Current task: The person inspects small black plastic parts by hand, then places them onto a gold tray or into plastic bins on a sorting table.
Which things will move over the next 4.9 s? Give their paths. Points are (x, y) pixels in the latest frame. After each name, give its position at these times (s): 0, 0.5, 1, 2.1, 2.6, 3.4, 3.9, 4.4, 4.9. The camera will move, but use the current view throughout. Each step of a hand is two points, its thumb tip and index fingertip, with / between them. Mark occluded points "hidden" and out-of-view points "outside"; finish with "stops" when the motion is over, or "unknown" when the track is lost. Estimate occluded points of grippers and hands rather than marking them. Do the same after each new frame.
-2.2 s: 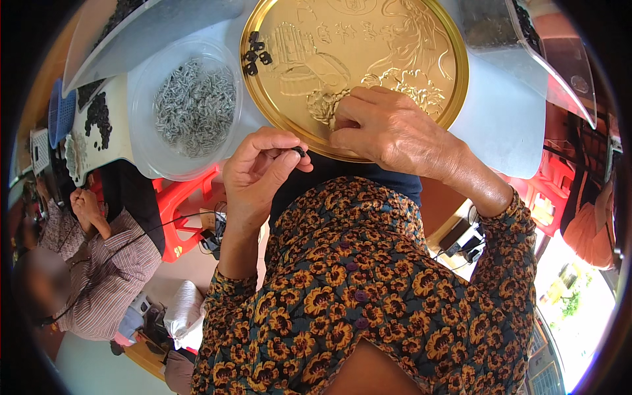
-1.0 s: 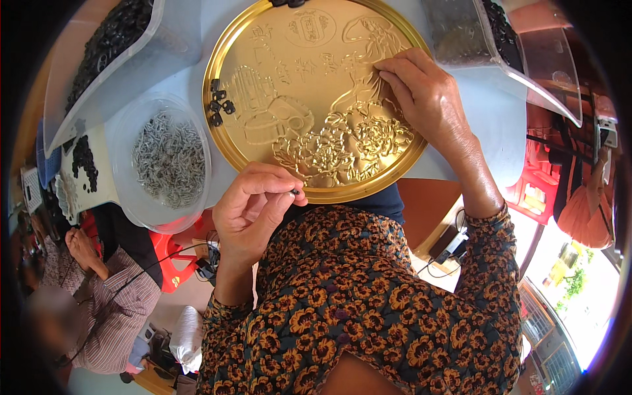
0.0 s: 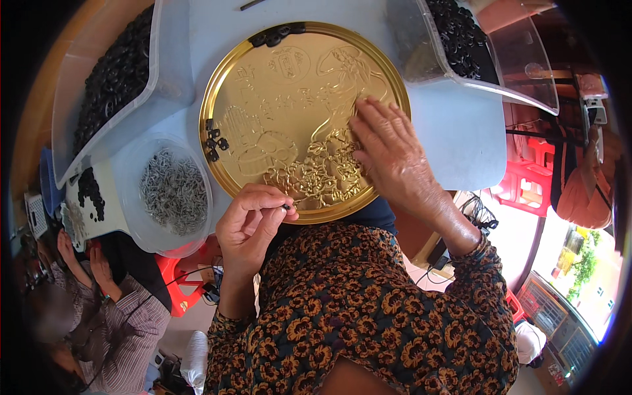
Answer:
small black plastic insert: (286, 206) (290, 195) (293, 191) hidden (289, 190) (287, 187) (289, 177) (297, 147) (287, 135)
left hand: (281, 210)/(280, 201) (285, 198)/(286, 187) (288, 196)/(288, 183) unknown
right hand: (361, 151)/(361, 121) (367, 142)/(358, 124) (366, 113)/(358, 95) (380, 118)/(377, 104) (376, 108)/(380, 105) (354, 113)/(353, 105) (347, 107)/(347, 102) (318, 134)/(306, 129) (318, 130)/(311, 102)

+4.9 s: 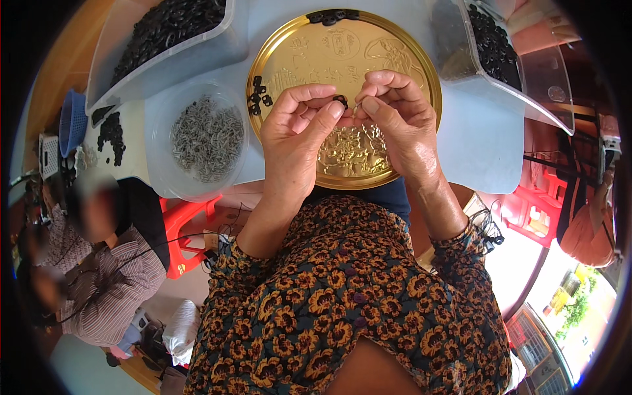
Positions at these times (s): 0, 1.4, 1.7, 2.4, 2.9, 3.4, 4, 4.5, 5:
right hand: (370, 102)/(367, 77) (361, 94)/(364, 62) (358, 97)/(361, 65) (357, 98)/(357, 67) (351, 99)/(350, 67) (361, 98)/(358, 76) (361, 105)/(350, 72) (366, 98)/(361, 67) (355, 109)/(349, 79)

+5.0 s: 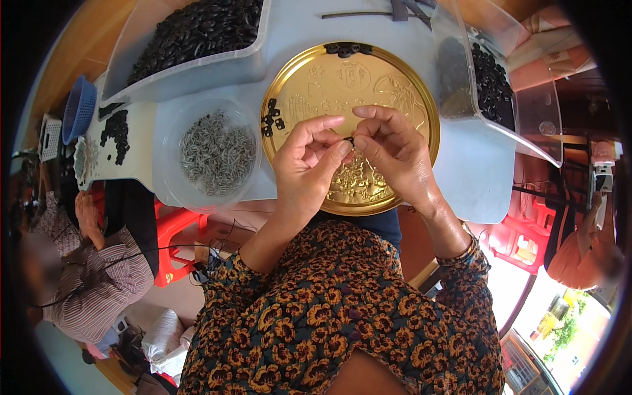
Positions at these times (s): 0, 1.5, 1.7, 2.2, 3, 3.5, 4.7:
small black plastic insert: (349, 141) (328, 134) (334, 133) (338, 133) (341, 130) (340, 126) (341, 140)
black oval plastic shell: hidden (356, 103) (357, 114) (356, 119) (356, 122) (346, 120) (342, 137)
left hand: (346, 145)/(341, 119) (328, 141)/(318, 117) (331, 139)/(320, 111) (336, 140)/(325, 111) (339, 138)/(326, 109) (338, 133)/(325, 108) (342, 146)/(341, 100)
right hand: (362, 140)/(359, 111) (368, 104)/(358, 96) (376, 115)/(361, 106) (372, 126)/(362, 113) (368, 129)/(364, 114) (358, 129)/(354, 113) (358, 137)/(347, 107)

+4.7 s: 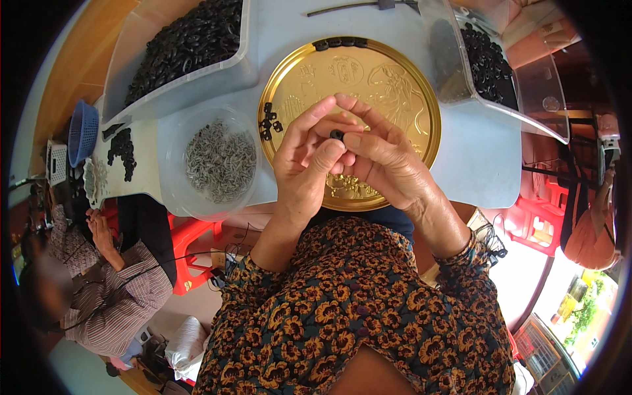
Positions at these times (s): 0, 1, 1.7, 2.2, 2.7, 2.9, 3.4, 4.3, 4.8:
bunch of small metal springs: hidden hidden hidden hidden hidden hidden (223, 142) (303, 124) (341, 129)
left hand: (337, 144)/(332, 98) (322, 194)/(333, 172) unknown
right hand: (353, 133)/(340, 103) (531, 89)/(544, 69) (437, 143)/(437, 135) (398, 150)/(401, 145) (381, 138)/(383, 133) (387, 139)/(390, 134) (394, 144)/(395, 137) (390, 133)/(392, 127) (378, 131)/(381, 126)

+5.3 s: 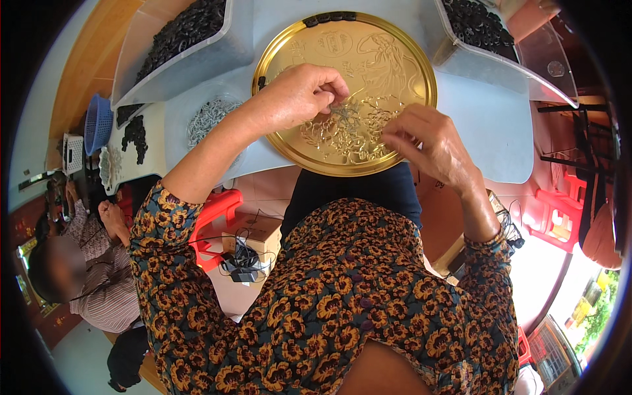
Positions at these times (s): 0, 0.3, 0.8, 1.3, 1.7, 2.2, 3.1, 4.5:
left hand: (331, 97)/(343, 95) (330, 94)/(337, 89) (305, 166)/(303, 156) (309, 160)/(314, 146) (334, 149)/(338, 137) (333, 152)/(336, 140) (328, 152)/(331, 140) (314, 26)/(315, 12)
right hand: (394, 136)/(398, 129) (400, 147)/(404, 141) (380, 133)/(389, 128) (406, 119)/(410, 115) (380, 139)/(382, 131) (384, 63)/(375, 46) (375, 111)/(366, 99) (359, 24)/(344, 13)

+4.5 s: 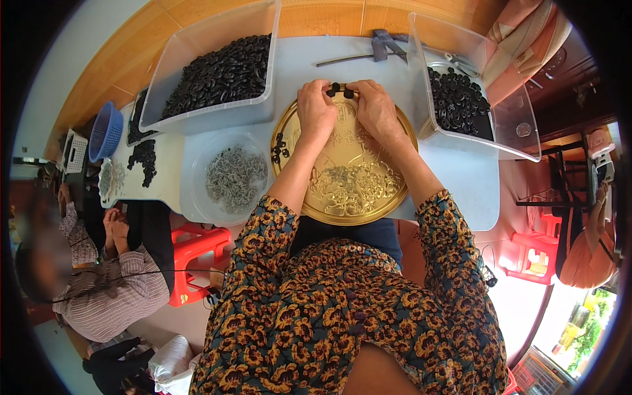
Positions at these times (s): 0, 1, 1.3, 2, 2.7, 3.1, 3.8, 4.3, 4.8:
black oval plastic shell: (349, 93) (357, 113) (356, 115) (355, 136) (361, 149) (371, 172) (340, 159) (348, 151) (356, 144)
black oval plastic shell: (331, 93) (337, 107) stops
black oval plastic shell: (336, 87) (349, 116) stops
left hand: (324, 94)/(327, 82) (326, 99)/(332, 86) (321, 124)/(325, 111) (348, 142)/(349, 131) (356, 160)/(355, 146) (362, 182)/(363, 173) (339, 164)/(344, 169) (331, 188)/(339, 183) (336, 204)/(342, 201)
right hand: (360, 97)/(350, 86) (360, 98)/(354, 92) (362, 114)/(365, 109) (362, 143)/(364, 131) (372, 159)/(369, 145) (374, 175)/(366, 164) (349, 167)/(344, 155) (322, 145)/(323, 141) (304, 154)/(307, 150)

